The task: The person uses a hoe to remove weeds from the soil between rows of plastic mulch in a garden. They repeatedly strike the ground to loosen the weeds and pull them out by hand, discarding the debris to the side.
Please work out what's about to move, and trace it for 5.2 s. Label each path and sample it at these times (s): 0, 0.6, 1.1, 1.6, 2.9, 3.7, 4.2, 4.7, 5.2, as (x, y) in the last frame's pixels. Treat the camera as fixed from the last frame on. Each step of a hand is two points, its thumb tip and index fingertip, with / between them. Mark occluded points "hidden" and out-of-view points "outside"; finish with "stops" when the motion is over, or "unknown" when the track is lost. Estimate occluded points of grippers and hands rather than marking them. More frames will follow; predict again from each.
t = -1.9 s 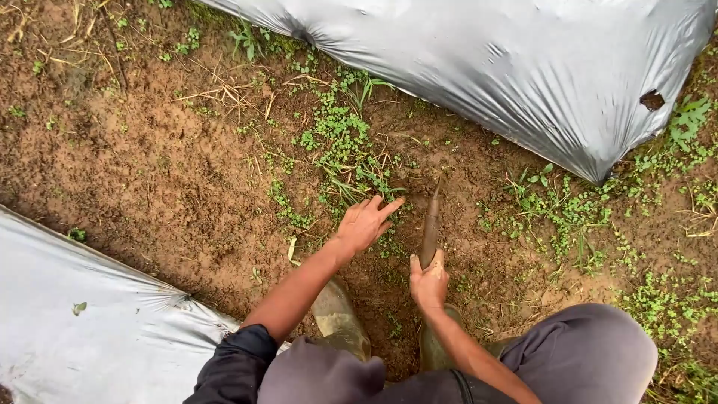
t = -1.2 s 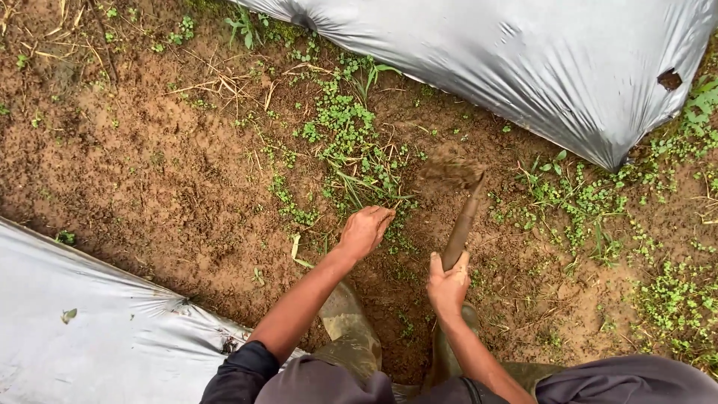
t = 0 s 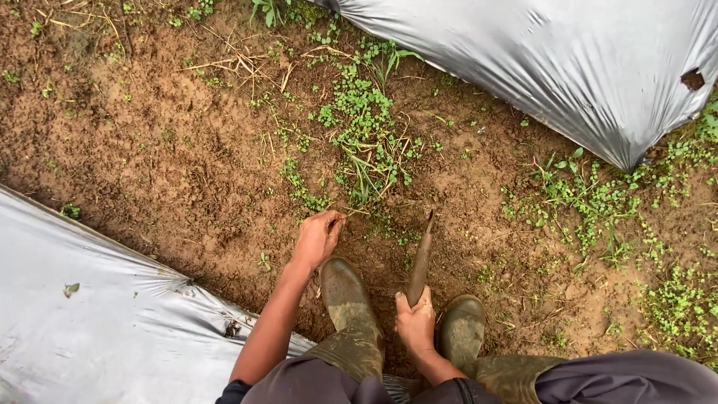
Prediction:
short wooden-handled hoe: (424, 247) (430, 214) (434, 199) (406, 209) (392, 232) (401, 244) (418, 187) (417, 188) (393, 182)
bunch of green weeds: (372, 174) (372, 174) (372, 174) (372, 174) (356, 218) (350, 225) (337, 230) stops
left hand: (337, 225)/(336, 214) (337, 233)/(339, 232) (348, 235)/(351, 234) (352, 237)/(355, 234) (377, 237)/(378, 229) (361, 250)/(355, 219) (347, 256)/(338, 232) stops
right hand: (399, 294)/(408, 291) (405, 264)/(411, 262) (408, 249)/(413, 249) (386, 263)/(393, 258) (390, 284)/(400, 271) (383, 295)/(399, 279) (393, 238)/(399, 240) (390, 240)/(400, 239) (387, 241)/(397, 235)

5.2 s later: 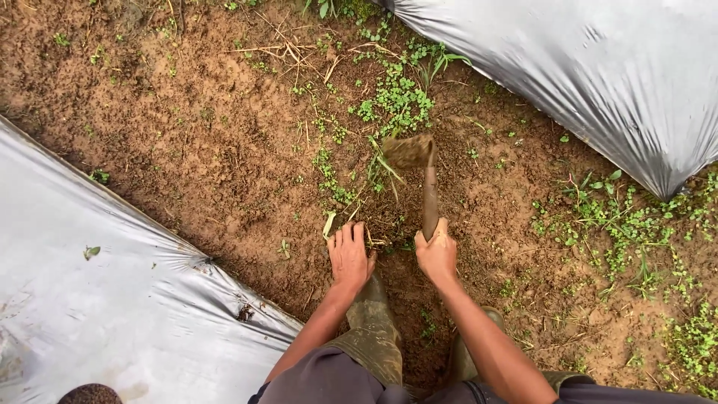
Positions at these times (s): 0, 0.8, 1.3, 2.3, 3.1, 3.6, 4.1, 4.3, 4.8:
short wooden-handled hoe: (429, 180) (407, 238) (425, 204) (411, 240) (422, 270) (383, 222) (421, 138) stops
bunch of green weeds: (359, 228) (360, 226) (362, 227) (365, 232) (367, 237) (348, 218) stops
left hand: (373, 254)/(362, 230) (370, 256)/(365, 225) (373, 256)/(371, 226) (374, 258)/(372, 231) (375, 272)/(376, 237) (344, 243)/(337, 208) (352, 253)/(340, 215) stops
right hand: (417, 238)/(427, 233) (399, 294)/(409, 288) (403, 260)/(414, 251) (399, 297)/(410, 288) (404, 323)/(412, 318) (377, 277)/(385, 267) (404, 199)/(414, 194) (401, 202)/(412, 195) (398, 198)/(409, 193)

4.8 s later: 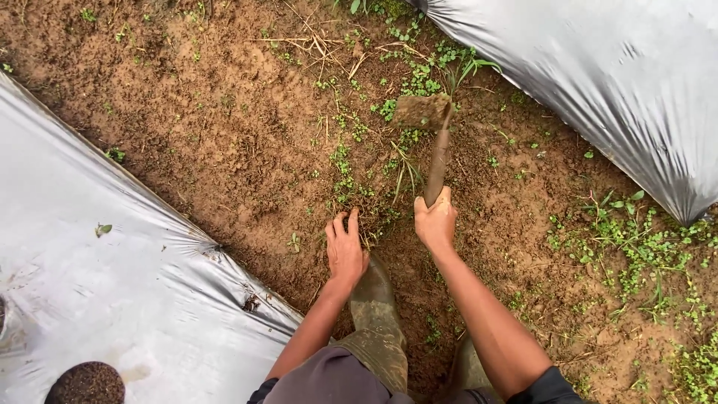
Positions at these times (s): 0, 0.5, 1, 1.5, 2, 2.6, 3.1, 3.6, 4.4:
short wooden-handled hoe: (440, 144) (397, 225) (442, 165) (436, 169) (428, 181) (416, 166) (408, 169) (388, 225) (415, 136)
bunch of green weeds: (361, 215) (360, 222) (362, 215) (360, 216) (360, 218) (351, 223) stops
left hand: (362, 254)/(353, 214) (359, 254)/(349, 213) (359, 250)/(364, 210) (356, 248)/(361, 217) (357, 249)/(361, 216) (357, 258)/(349, 227) stops
right hand: (415, 203)/(427, 199) (381, 284)/(402, 268) (415, 220)/(427, 217) (412, 226)/(421, 221) (407, 235)/(417, 233) (395, 225)/(406, 220) (393, 229)/(403, 223) (383, 283)/(400, 268) (393, 192)/(404, 186)

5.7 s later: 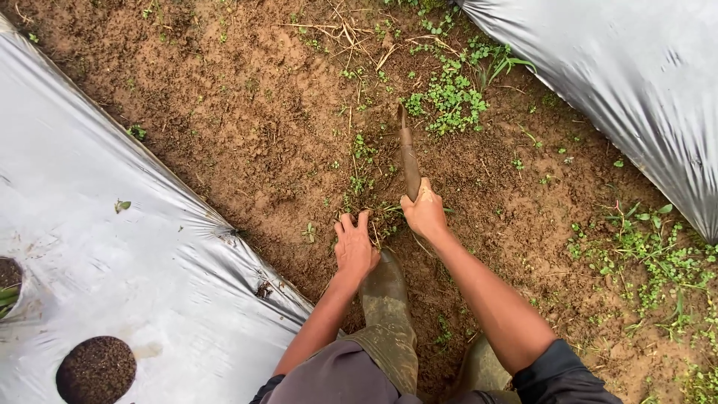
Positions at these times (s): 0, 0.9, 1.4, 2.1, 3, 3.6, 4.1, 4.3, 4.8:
short wooden-handled hoe: (406, 144) (423, 183) (430, 178) (526, 146) (525, 139) (490, 156) (443, 188) (443, 184) (503, 125)
bunch of green weeds: (368, 215) (374, 178) (383, 172) (385, 171) (385, 172) (384, 172) (388, 179) stops
left hand: (371, 254)/(367, 224) (373, 206)/(382, 173) (379, 200)/(394, 160) (378, 203)/(393, 162) (380, 209)/(393, 162) (382, 213)/(392, 163) (379, 203)/(402, 159) (383, 200)/(404, 158) (382, 203)/(397, 161)
right hand: (400, 203)/(411, 192) (413, 242)/(418, 237) (413, 228)/(423, 226) (479, 195)/(485, 197) (478, 186)/(486, 187) (454, 204)/(461, 205) (421, 244)/(436, 237) (431, 243)/(439, 237) (466, 176)/(474, 177)

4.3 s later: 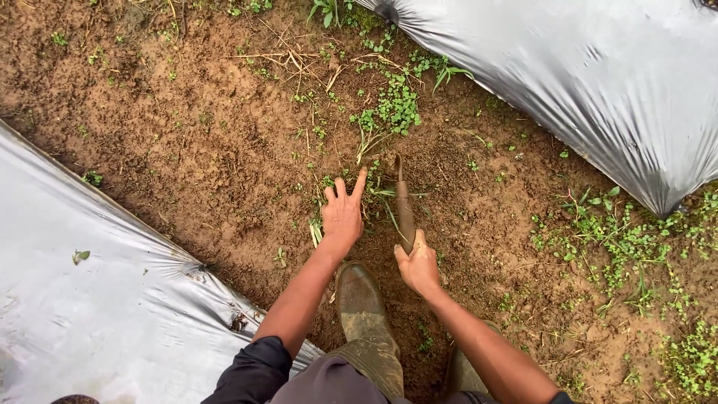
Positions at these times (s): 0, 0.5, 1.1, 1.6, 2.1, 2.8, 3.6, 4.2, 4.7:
short wooden-handled hoe: (402, 193) (449, 130) (462, 115) (459, 125) (444, 126) (435, 141) (393, 188) (447, 111) (443, 110)
left hand: (347, 215)/(361, 172) (347, 218)/(356, 176) (346, 219)/(356, 176) (345, 219)/(355, 175) (345, 221)/(355, 176) (342, 222)/(353, 176) (342, 224)/(351, 180) stops
right hand: (397, 252)/(406, 244) (422, 183)/(431, 182) (429, 166)/(435, 165) (424, 173)/(431, 171) (415, 173)/(419, 172) (411, 192)/(418, 190) (387, 242)/(395, 232) (412, 161)/(420, 160) (413, 158)/(420, 156)

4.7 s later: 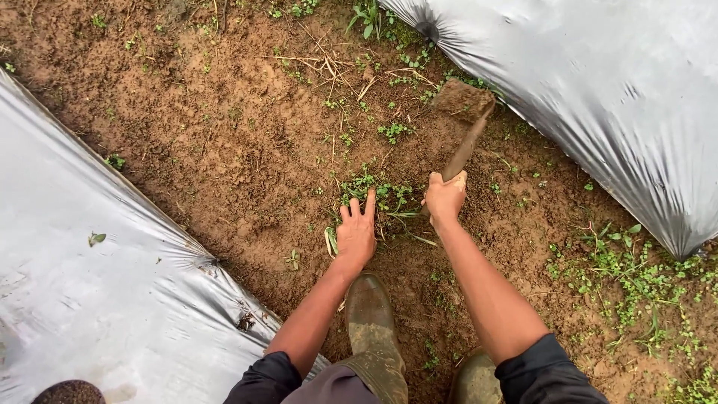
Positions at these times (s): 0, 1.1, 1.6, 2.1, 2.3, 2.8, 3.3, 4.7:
short wooden-handled hoe: (473, 132) (420, 155) (404, 201) (407, 176) (416, 140) (398, 135) (386, 130) (379, 104)
bunch of green weeds: (371, 198) (372, 201) (364, 203) (349, 226) stops
left hand: (356, 233)/(369, 193) (357, 233)/(368, 194) (355, 239)/(367, 200) (348, 271)/(340, 226) (355, 275)/(341, 228) (349, 273)/(339, 226) stops
right hand: (439, 177)/(445, 176) (413, 212)/(421, 209) (395, 257)/(404, 247) (392, 231)/(399, 224) (397, 194)/(405, 189) (389, 192)/(397, 186) (383, 189)/(392, 180) (370, 156)/(380, 150)

